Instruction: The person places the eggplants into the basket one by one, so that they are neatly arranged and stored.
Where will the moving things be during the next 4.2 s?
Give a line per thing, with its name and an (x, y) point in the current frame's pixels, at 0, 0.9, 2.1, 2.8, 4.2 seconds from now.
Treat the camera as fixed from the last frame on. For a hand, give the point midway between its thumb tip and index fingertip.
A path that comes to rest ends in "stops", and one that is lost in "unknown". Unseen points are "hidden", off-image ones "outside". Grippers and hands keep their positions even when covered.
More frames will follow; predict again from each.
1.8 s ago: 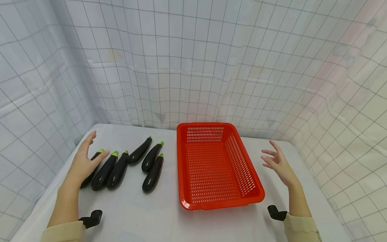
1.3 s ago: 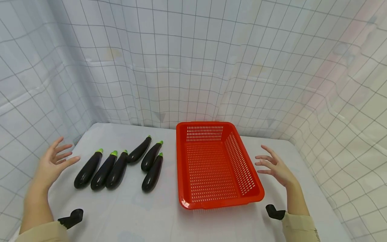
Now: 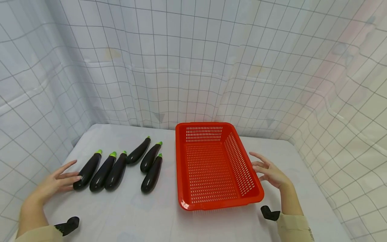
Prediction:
dark purple eggplant: (87, 171) (88, 171) (87, 163) (104, 150) (155, 129)
left hand: (72, 167) (80, 167) (78, 162) (94, 151) (147, 129)

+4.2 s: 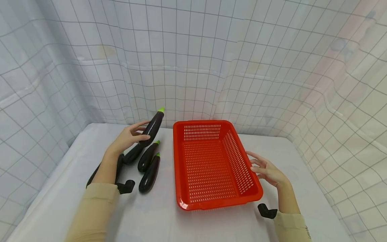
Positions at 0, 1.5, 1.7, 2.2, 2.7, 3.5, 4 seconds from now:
dark purple eggplant: (152, 128) (204, 134) (203, 138) (201, 141) stops
left hand: (143, 128) (196, 138) (196, 139) (194, 142) (192, 143) (192, 142) (197, 139)

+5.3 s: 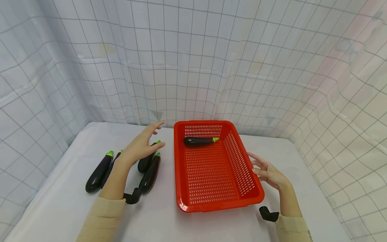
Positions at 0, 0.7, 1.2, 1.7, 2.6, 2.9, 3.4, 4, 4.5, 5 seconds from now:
dark purple eggplant: (99, 173) (99, 173) (99, 173) (99, 173) (99, 173) (99, 174) (97, 169) (108, 156) (130, 143) (152, 136)
left hand: (159, 133) (111, 145) (92, 158) (89, 165) (92, 173) (91, 172) (89, 167) (100, 156) (121, 144) (143, 137)

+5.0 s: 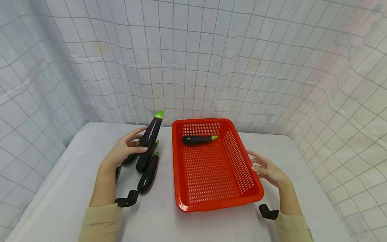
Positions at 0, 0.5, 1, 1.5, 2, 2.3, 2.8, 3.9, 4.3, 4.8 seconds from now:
dark purple eggplant: (150, 136) (170, 128) (189, 126) (201, 135) (202, 141) (202, 145) (200, 146) stops
left hand: (141, 137) (162, 130) (182, 131) (192, 139) (193, 146) (195, 148) (193, 149) (194, 145) (190, 135) (165, 131)

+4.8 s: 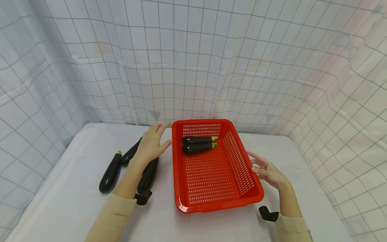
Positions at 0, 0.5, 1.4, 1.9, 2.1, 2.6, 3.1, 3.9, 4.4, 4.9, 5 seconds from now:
dark purple eggplant: (110, 173) (110, 173) (110, 173) (110, 173) (110, 173) (110, 173) (112, 173) (109, 168) (114, 161) (127, 152) (130, 150)
left hand: (165, 132) (133, 133) (92, 158) (90, 167) (92, 167) (101, 169) (105, 172) (101, 167) (105, 162) (119, 153) (122, 152)

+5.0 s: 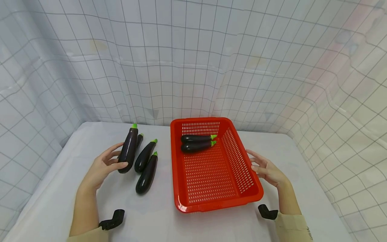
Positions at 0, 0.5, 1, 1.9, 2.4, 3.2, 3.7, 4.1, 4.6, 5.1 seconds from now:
dark purple eggplant: (128, 150) (146, 141) (170, 134) (200, 142) (203, 150) (201, 155) stops
left hand: (119, 151) (138, 143) (162, 136) (190, 147) (194, 154) (194, 158) (192, 158) (192, 158) (192, 157) (194, 155)

